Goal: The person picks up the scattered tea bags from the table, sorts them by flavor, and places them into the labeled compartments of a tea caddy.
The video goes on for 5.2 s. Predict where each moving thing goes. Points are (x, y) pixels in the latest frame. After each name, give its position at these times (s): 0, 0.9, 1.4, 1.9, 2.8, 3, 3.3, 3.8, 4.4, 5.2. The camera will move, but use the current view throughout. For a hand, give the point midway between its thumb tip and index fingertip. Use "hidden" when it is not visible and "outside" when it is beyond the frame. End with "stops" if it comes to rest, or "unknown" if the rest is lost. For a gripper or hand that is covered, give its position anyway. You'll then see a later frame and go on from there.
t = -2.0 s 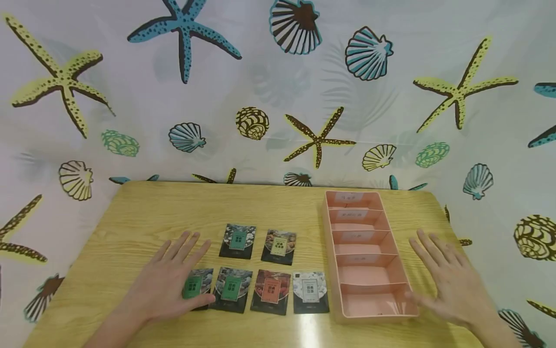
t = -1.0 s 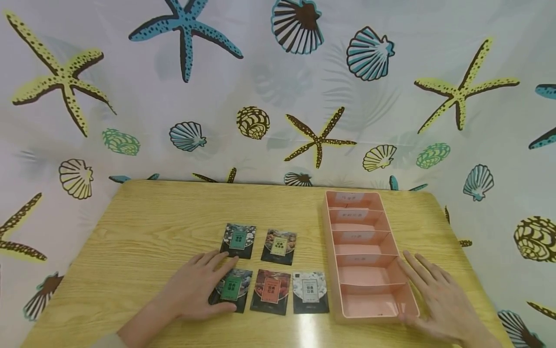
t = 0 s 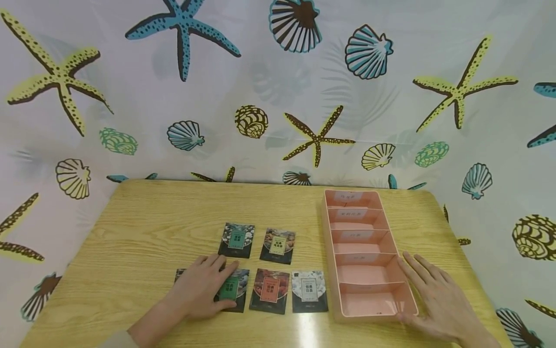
green-label tea bag: (230, 289) (224, 285) (223, 285) (243, 279) (300, 271) (315, 272) (336, 273) (359, 280) (365, 291) (361, 300)
left hand: (228, 272) (219, 267) (219, 261) (236, 255) (286, 250) (300, 249) (318, 251) (341, 256) (347, 268) (341, 278)

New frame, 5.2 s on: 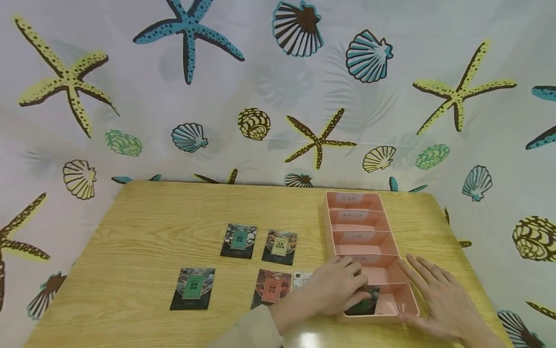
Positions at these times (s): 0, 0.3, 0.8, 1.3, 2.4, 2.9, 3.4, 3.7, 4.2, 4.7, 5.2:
red-label tea bag: (272, 289) (272, 289) (272, 289) (272, 289) (272, 289) (272, 289) (273, 290) (273, 290) (272, 285) (290, 274) (316, 265)
left hand: (343, 279) (335, 274) (312, 270) (287, 273) (270, 274) (268, 272) (269, 268) (269, 265) (271, 256) (286, 246) (310, 237)

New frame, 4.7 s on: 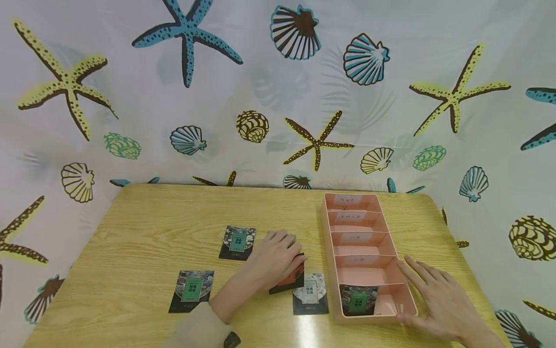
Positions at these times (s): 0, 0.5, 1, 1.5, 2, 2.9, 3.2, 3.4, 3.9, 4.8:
red-label tea bag: (288, 275) (314, 265) (329, 259) (345, 257) (357, 264) (358, 271) (358, 273) (356, 269) stops
left hand: (285, 247) (309, 238) (325, 233) (343, 230) (352, 235) (351, 247) (350, 251) (347, 250) (326, 250) (297, 268)

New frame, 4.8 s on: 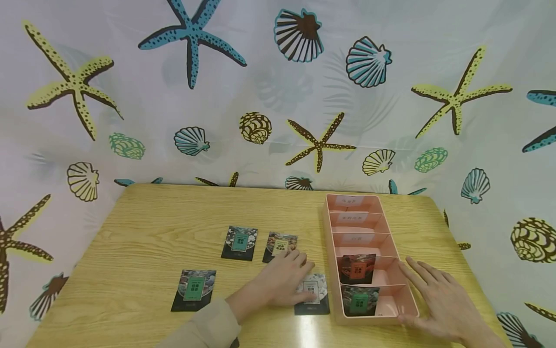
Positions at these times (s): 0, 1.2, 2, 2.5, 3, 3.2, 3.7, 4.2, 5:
white-label tea bag: (312, 293) (312, 288) (309, 276) (305, 257) (313, 244) (318, 240) (321, 231) (333, 226) (356, 232)
left hand: (298, 268) (296, 270) (294, 254) (290, 242) (295, 230) (298, 227) (303, 218) (312, 215) (332, 222)

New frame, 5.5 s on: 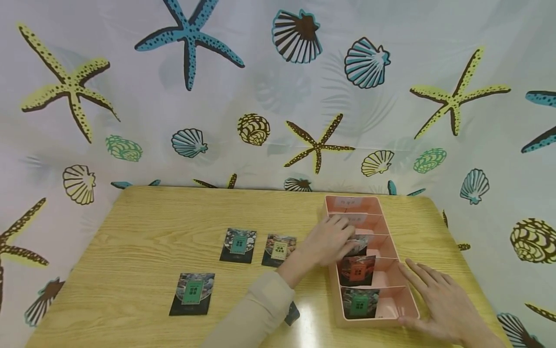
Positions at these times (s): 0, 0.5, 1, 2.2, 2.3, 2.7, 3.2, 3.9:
left hand: (333, 232) (332, 234) (321, 228) (277, 233) stops

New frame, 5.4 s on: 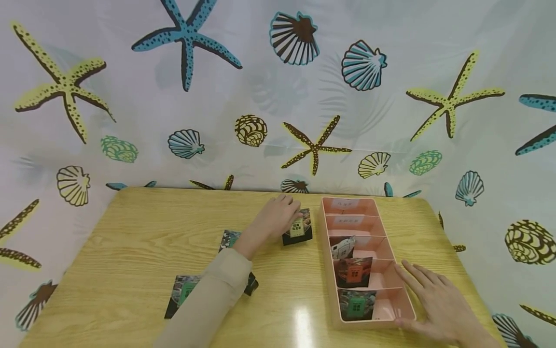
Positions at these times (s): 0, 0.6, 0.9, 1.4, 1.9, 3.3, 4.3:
yellow-label tea bag: (297, 227) (305, 208) (312, 200) (324, 197) (335, 196) (342, 207) (338, 207)
left hand: (282, 211) (291, 193) (295, 186) (305, 185) (314, 184) (319, 202) (292, 209)

